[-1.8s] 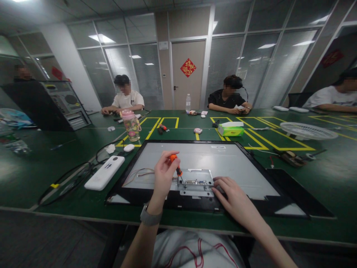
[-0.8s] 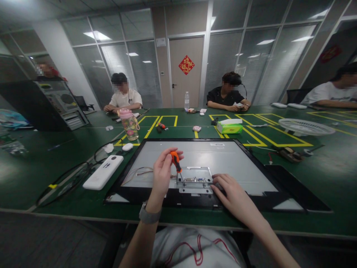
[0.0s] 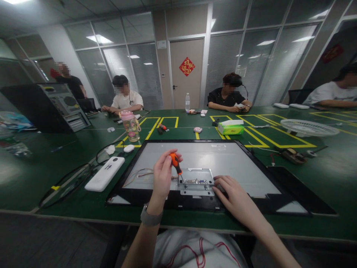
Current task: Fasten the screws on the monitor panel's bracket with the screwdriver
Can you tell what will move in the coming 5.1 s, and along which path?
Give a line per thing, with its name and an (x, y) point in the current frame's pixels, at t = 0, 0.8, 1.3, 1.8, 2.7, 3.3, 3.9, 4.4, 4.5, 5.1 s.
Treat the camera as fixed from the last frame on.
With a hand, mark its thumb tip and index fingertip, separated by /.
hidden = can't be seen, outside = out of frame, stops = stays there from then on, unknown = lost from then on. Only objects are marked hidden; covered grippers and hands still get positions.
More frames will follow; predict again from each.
left hand: (170, 155)/(175, 152) (174, 157)/(176, 152) (175, 158)/(175, 154) (172, 157)/(174, 154) (171, 156)/(175, 150) (171, 157)/(174, 153) (175, 158)/(176, 155) (177, 159)/(176, 157) (175, 157)/(176, 156) (170, 157)/(175, 159)

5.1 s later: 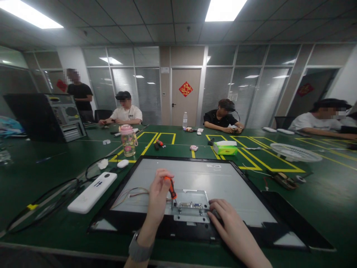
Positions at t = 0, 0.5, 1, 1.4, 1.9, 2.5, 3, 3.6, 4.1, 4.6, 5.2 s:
orange and black screwdriver: (172, 191) (172, 189) (172, 188) (174, 188) (172, 190) (173, 189) (173, 187) (173, 183) (181, 190) (193, 194) (203, 188)
left hand: (167, 176)/(171, 178) (165, 174)/(171, 174) (169, 176)/(172, 172) (169, 176)/(173, 169) (171, 177)/(172, 174) (168, 175)/(172, 171) (169, 175)/(173, 169) (175, 180)/(174, 168) (179, 185)/(172, 175) (194, 192)/(191, 180) (204, 187)/(208, 177)

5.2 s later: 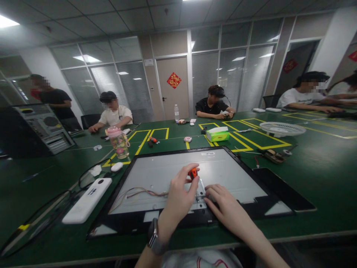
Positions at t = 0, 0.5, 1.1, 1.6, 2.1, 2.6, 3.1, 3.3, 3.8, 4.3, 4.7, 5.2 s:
left hand: (196, 178)/(199, 167) (198, 172)/(203, 173) (187, 171)/(194, 169) (187, 170)/(191, 168) (190, 170)/(193, 165) (186, 168)/(192, 165) (185, 168)/(192, 165) (189, 170)/(193, 166) (186, 168)/(190, 161) (185, 168)/(189, 160) (187, 169)/(190, 162) (190, 170)/(190, 163)

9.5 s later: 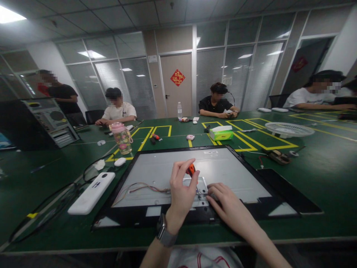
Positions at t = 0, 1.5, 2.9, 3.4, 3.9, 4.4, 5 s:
orange and black screwdriver: (194, 178) (193, 179) (168, 177) (169, 178) (170, 181) stops
left hand: (195, 171)/(195, 160) (189, 168)/(193, 162) (167, 169)/(159, 161) (171, 170)/(163, 161) (170, 171)/(168, 168) (164, 168)/(167, 167) (163, 167)/(167, 167)

